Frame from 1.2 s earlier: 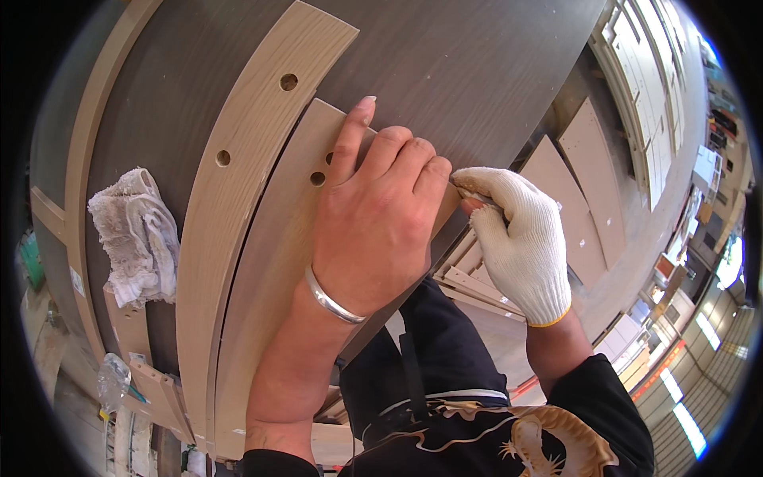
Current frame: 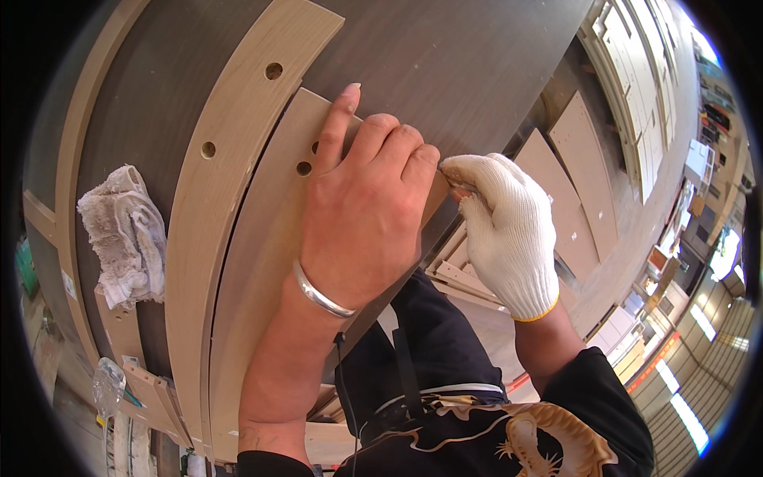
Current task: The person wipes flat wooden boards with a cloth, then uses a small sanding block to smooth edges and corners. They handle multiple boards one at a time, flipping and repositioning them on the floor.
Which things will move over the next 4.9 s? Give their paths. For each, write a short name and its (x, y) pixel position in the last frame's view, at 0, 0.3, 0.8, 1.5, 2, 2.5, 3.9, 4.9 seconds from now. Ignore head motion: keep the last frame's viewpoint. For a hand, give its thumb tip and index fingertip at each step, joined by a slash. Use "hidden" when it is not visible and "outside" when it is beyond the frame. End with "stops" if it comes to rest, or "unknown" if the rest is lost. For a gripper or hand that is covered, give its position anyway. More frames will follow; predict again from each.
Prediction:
wide wooden board with drilled holes and label: (256, 286) (256, 285) (256, 283) (253, 290) (261, 290) (252, 291) (266, 349) (267, 389)
small sanding block: (463, 186) (463, 178) (489, 177) (477, 168) (482, 187) (471, 166) (400, 25) hidden
left hand: (419, 178)/(424, 157) (412, 180)/(427, 154) (408, 179)/(428, 153) (402, 189)/(428, 155) (369, 184)/(412, 106) (373, 183)/(411, 103) (306, 365)/(265, 364) (300, 398)/(264, 396)
right hand: (462, 195)/(455, 173) (478, 180)/(462, 158) (456, 185)/(450, 173) (448, 179)/(437, 165) (447, 186)/(441, 176) (443, 174)/(434, 168) (416, 15)/outside (307, 308)/(256, 288)

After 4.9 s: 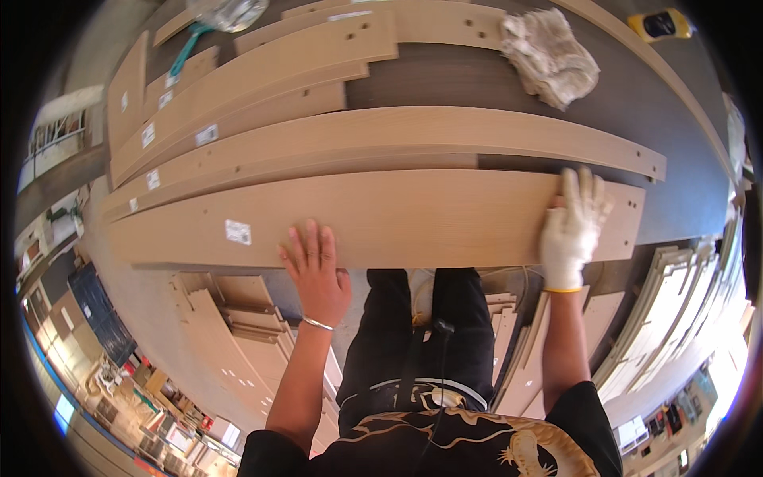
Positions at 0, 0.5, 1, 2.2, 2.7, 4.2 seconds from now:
wide wooden board with drilled holes and label: (376, 219) (334, 211) (356, 213) (293, 207) (267, 311) (313, 401)
left hand: (334, 269)/(327, 225) (274, 275)/(242, 261) (233, 239)/(246, 238) (251, 243)/(265, 237) (249, 348)/(252, 325) (328, 414)/(329, 402)
right hand: (555, 206)/(559, 166) (550, 190)/(556, 156) (522, 224)/(531, 191) (580, 163)/(580, 174) (599, 166)/(593, 157) (200, 280)/(221, 277)

